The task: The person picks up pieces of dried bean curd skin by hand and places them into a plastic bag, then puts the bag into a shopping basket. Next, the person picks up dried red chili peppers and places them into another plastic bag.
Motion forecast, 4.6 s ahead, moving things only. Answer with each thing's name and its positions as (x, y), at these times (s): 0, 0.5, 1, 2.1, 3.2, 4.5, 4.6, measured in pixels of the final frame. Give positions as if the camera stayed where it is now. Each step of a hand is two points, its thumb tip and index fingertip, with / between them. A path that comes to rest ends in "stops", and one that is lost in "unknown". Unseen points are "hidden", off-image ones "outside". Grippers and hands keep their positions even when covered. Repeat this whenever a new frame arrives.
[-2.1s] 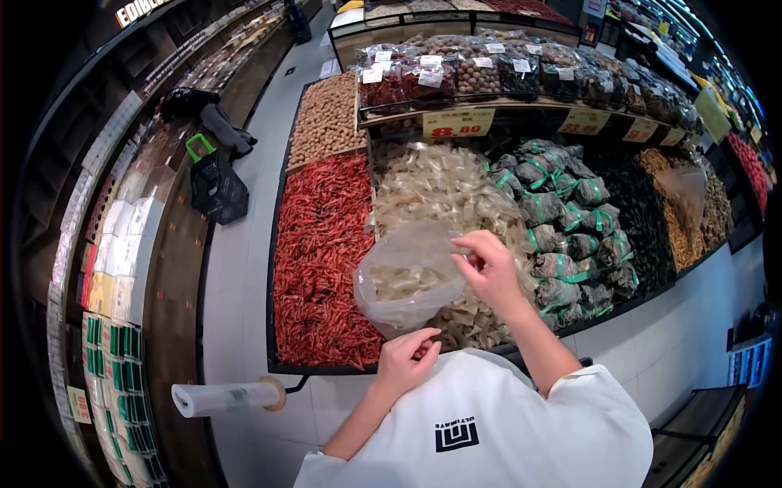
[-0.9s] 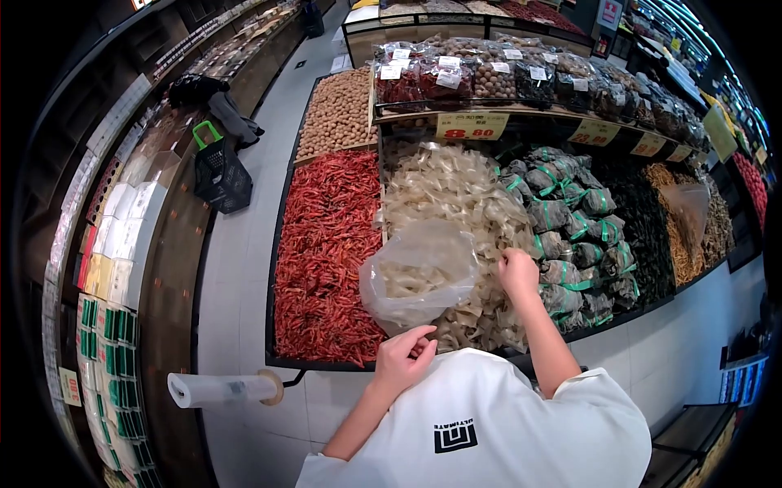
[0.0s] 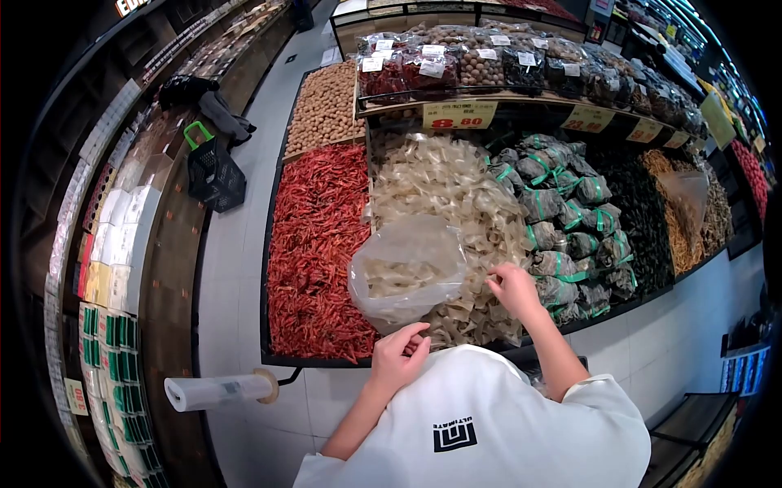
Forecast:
left hand: (427, 340)/(426, 326) (442, 340)/(442, 325) (445, 334)/(444, 319) (448, 332)/(447, 318) (443, 333)/(443, 320) (435, 350)/(437, 337) (435, 352)/(437, 339)
right hand: (489, 282)/(492, 274) (476, 278)/(477, 275) (458, 240)/(454, 226) (487, 246)/(491, 247) (502, 280)/(501, 268) (510, 307)/(514, 295) (504, 310)/(508, 296)

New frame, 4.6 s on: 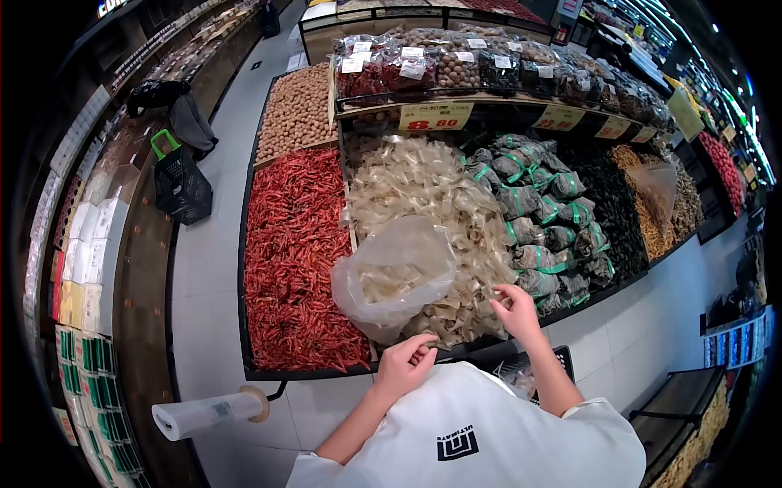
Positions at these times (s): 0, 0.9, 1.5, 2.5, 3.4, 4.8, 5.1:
left hand: (433, 351)/(433, 338) (420, 344)/(421, 330) (425, 333)/(427, 314) (422, 329)/(423, 312) (421, 330)/(422, 314) (421, 331)/(421, 318) (423, 333)/(423, 320)
right hand: (492, 304)/(495, 290) (466, 292)/(467, 279) (443, 249)/(446, 228) (472, 272)/(478, 257) (436, 246)/(444, 220) (472, 243)/(474, 239) (452, 249)/(450, 236)

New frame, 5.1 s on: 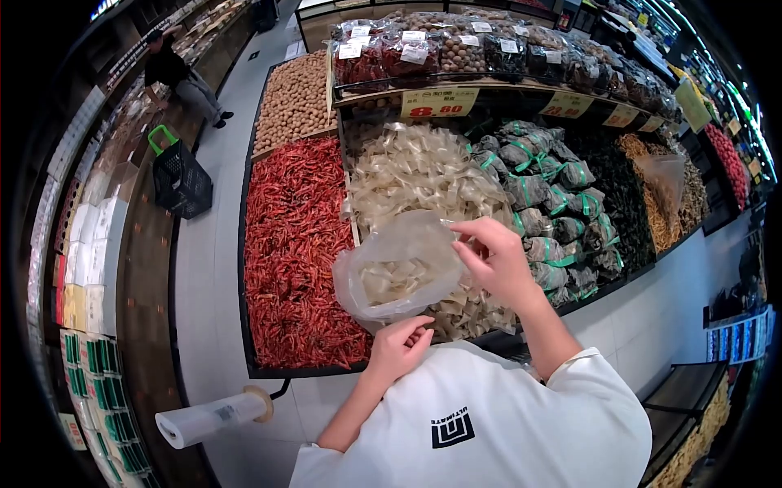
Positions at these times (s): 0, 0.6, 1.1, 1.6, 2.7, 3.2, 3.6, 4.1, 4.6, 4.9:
left hand: (429, 333)/(429, 320) (453, 344)/(456, 331) (459, 345)/(460, 333) (481, 345)/(481, 334) (447, 336)/(445, 325) (469, 306)/(455, 277) (466, 300)/(453, 279) (470, 303)/(464, 302) (419, 273)/(411, 264) (397, 304)/(393, 296)
right hand: (460, 248)/(458, 234) (501, 336)/(508, 327) (504, 334)/(513, 332) (502, 336)/(507, 327) (499, 271)/(499, 268) (466, 278)/(470, 272) (463, 279)/(467, 267) (466, 278)/(470, 266) (487, 264)/(491, 260) (492, 240)/(499, 232)

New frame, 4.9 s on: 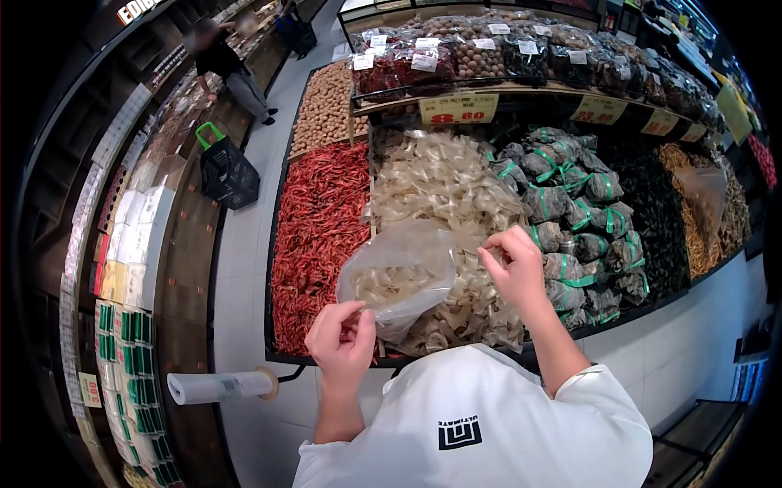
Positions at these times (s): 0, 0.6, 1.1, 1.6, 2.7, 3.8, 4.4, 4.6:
clear plastic bag of dried bean curd skin: (397, 276) (398, 278) (374, 290) (366, 264) (483, 205) stops
black shopping basket with green handle: (576, 376) (576, 376) (576, 376) (576, 376) (576, 376) (576, 376) (552, 409) (549, 412)
left hand: (365, 309)/(360, 301) (361, 321)/(339, 299) (365, 315)/(345, 289) (349, 307)/(333, 275) (426, 266)/(455, 269) (474, 372)/(482, 356) (481, 419)/(493, 407) (491, 438)/(506, 425)
right hand: (482, 255)/(490, 247) (434, 304)/(448, 231) (379, 285)/(372, 272) (368, 241)/(355, 241) (519, 136)/(508, 150) (545, 363)/(554, 353) (518, 418)/(524, 425) (522, 420)/(524, 420)

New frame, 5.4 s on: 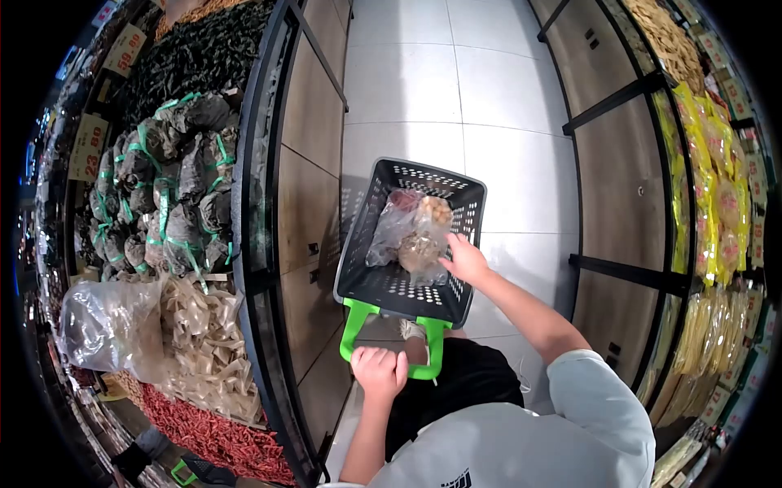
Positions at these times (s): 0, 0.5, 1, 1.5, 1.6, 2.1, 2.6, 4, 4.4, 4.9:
black shopping basket with green handle: (411, 242) (394, 242) (399, 243) (390, 258) (390, 269) outside outside outside hidden hidden
clear plastic bag of dried red chilies: (395, 220) (395, 220) (372, 215) (357, 251) (342, 302) hidden hidden outside stops
left hand: (402, 352)/(393, 364) (402, 376)/(396, 374) (405, 382)/(397, 375) (398, 363)/(390, 369) (403, 369)/(391, 362) outside/(300, 432) outside/(308, 465) (186, 477)/(172, 458) (183, 473)/(168, 456) (181, 473)/(166, 461)
right hand: (443, 261)/(448, 236) (405, 232)/(398, 215) (410, 222)/(408, 220) (418, 218)/(418, 218) (429, 231)/(428, 233) unknown

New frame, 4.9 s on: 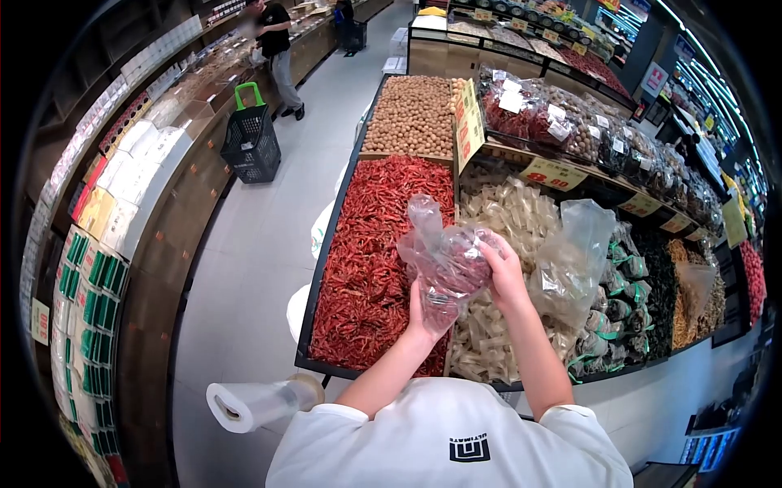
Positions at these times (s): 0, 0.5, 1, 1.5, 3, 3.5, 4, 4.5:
clear plastic bag of dried red chilies: (442, 262) (442, 280) (446, 290) (443, 285) (466, 321) (470, 293) (460, 277) (477, 290)
left hand: (424, 269)/(448, 258) (419, 292)/(450, 282) (418, 300)/(448, 292) (413, 293)/(441, 285) (441, 333)/(468, 325) (446, 292)/(474, 290) (453, 271)/(479, 276) (471, 286)/(496, 298)
right hand: (479, 244)/(475, 234) (480, 281)/(475, 270) (505, 290)/(477, 285) (462, 266)/(443, 261) (477, 315)/(469, 302) (482, 275)/(463, 268) (471, 271)/(452, 265) (480, 272)/(457, 263)

